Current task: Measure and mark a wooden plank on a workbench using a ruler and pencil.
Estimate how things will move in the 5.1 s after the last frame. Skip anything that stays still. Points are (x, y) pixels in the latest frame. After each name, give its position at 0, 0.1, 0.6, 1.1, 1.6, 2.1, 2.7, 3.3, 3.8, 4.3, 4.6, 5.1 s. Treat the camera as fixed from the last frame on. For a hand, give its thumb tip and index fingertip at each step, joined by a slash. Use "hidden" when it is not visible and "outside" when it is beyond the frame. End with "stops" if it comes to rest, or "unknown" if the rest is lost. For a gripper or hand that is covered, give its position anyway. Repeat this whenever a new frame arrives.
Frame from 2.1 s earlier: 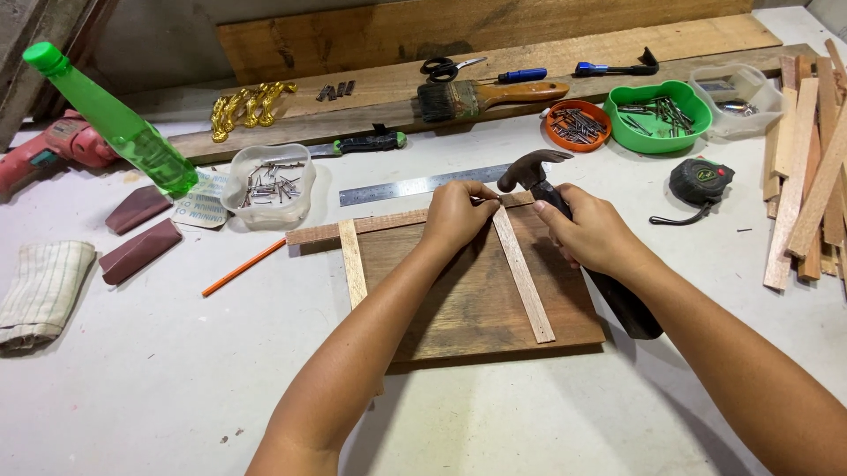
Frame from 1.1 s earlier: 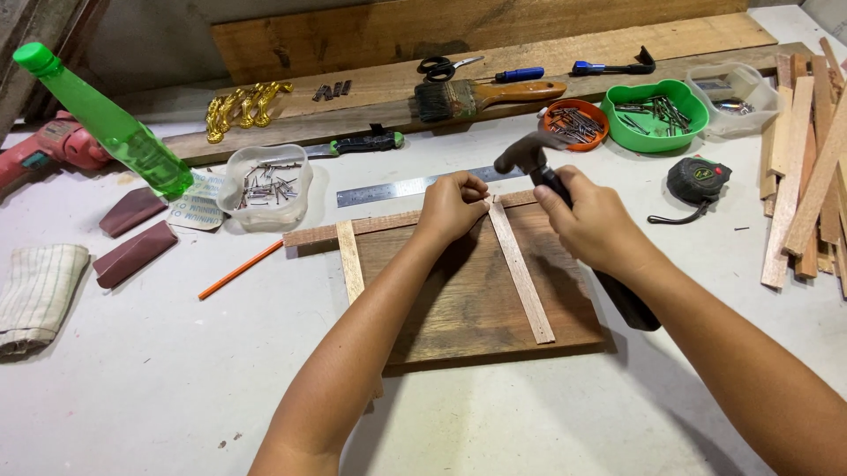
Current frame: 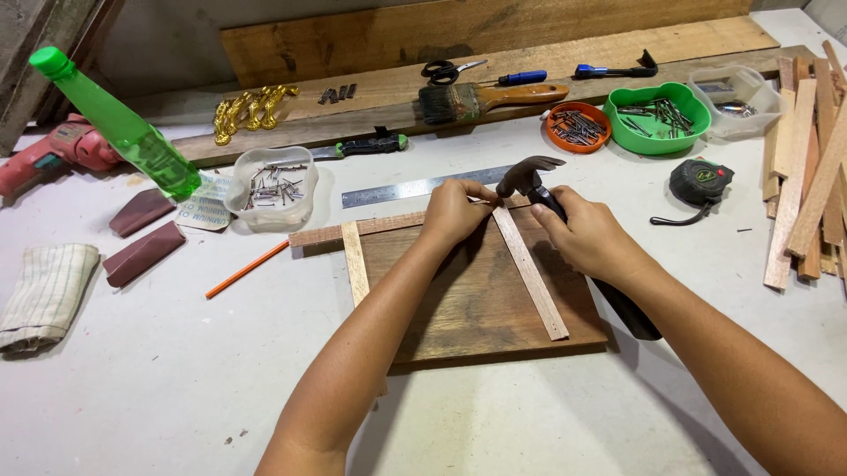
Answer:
claw hammer with black handle: (564, 221) (566, 220) (562, 221) (560, 226) (557, 224) (552, 228) (559, 222) (568, 200) (564, 228) stops
left hand: (495, 207)/(499, 200) (494, 208)/(498, 200) (491, 207)/(475, 159) (488, 207)/(478, 165) (499, 203)/(491, 194) (502, 208)/(494, 198) (501, 208)/(496, 203) (501, 211)/(487, 171) (485, 187)/(498, 173) (489, 195)/(488, 190) (486, 192)/(488, 188) (484, 182)/(481, 178)
right hand: (535, 208)/(547, 203) (535, 208)/(548, 202) (529, 208)/(546, 207) (529, 215)/(542, 226) (521, 226)/(538, 207) (520, 233)/(529, 224) (528, 213)/(542, 215) (540, 183)/(549, 192) (535, 217)/(541, 209) stops

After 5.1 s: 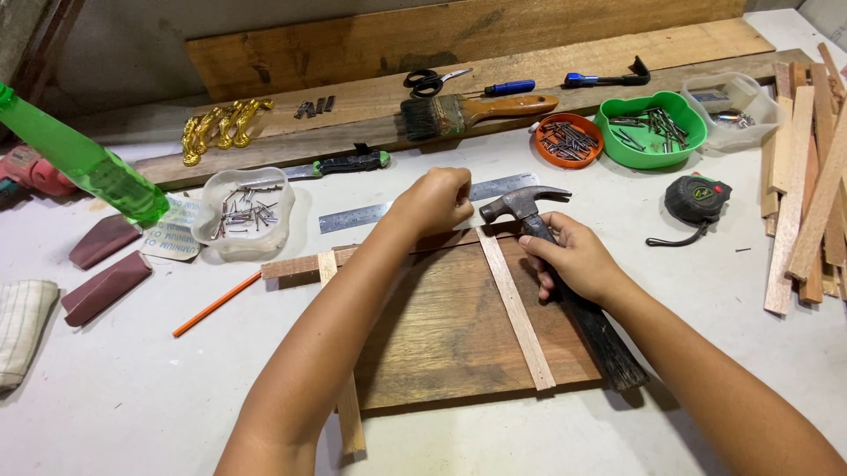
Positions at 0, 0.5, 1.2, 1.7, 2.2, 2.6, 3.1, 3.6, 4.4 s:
claw hammer with black handle: (551, 251) (552, 254) (556, 255) (557, 257) (557, 250) (569, 237) (561, 249) (565, 226) (558, 249)
left hand: (467, 203)/(464, 198) (479, 232)/(488, 225) (486, 232)/(481, 221) (486, 231)/(479, 220) (489, 234)/(477, 216) (489, 231)/(472, 214) (487, 230)/(472, 214) (486, 231)/(470, 182) (484, 233)/(466, 193)
right hand: (524, 242)/(525, 238) (525, 240)/(526, 236) (527, 241)/(528, 237) (527, 241)/(527, 237) (534, 233)/(533, 233) (543, 219)/(561, 188) (531, 236)/(547, 209) (528, 210)/(543, 181) (521, 236)/(533, 218)

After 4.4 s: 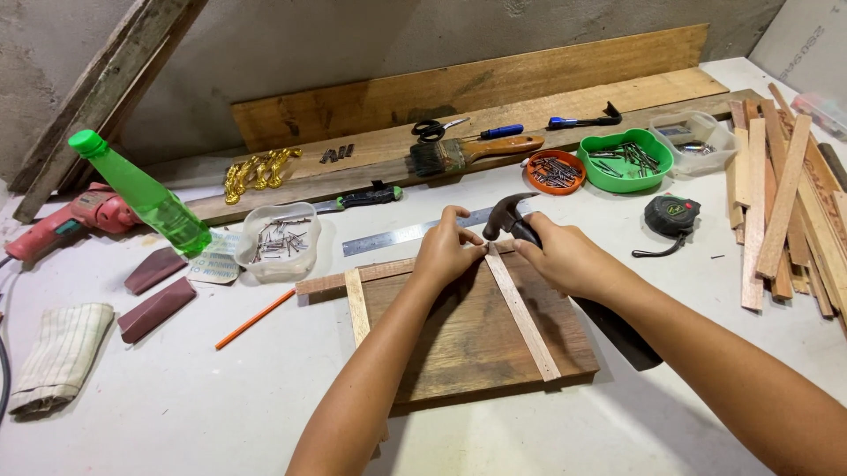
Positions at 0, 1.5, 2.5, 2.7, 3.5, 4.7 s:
claw hammer with black handle: (547, 255) (534, 243) (548, 236) (542, 254) (549, 226) (553, 242)
left hand: (484, 250)/(466, 216) (490, 253)/(480, 237) (492, 254)/(483, 239) (492, 254)/(483, 240) (492, 256)/(482, 239) (494, 259)/(464, 215)
right hand: (514, 244)/(524, 231) (515, 251)/(521, 234) (518, 222)/(528, 214) (513, 240)/(525, 232) (517, 217)/(531, 212) (513, 230)/(525, 225)

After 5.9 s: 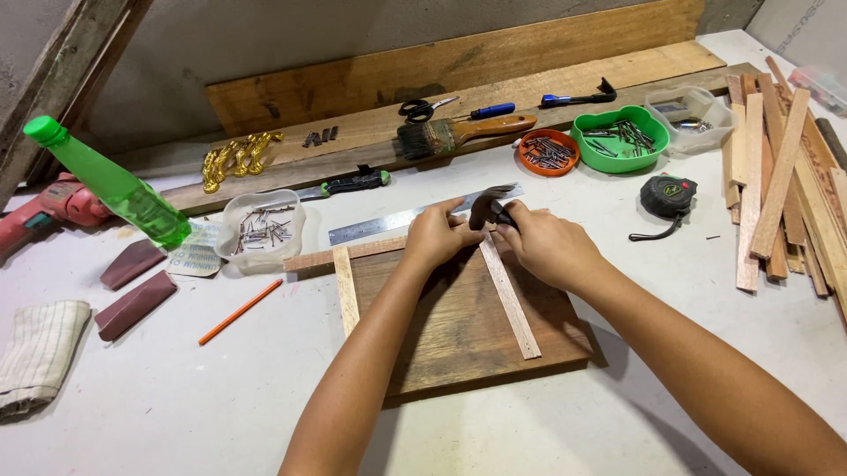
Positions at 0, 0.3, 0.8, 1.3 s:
claw hammer with black handle: (536, 239) (538, 238) (486, 183) (392, 188)
left hand: (483, 241)/(458, 199) (481, 232)/(476, 191) (411, 188)/(420, 175) (325, 218)/(326, 191)
right hand: (503, 227)/(515, 216) (503, 227)/(509, 211) (458, 193)/(452, 174) (365, 210)/(352, 186)

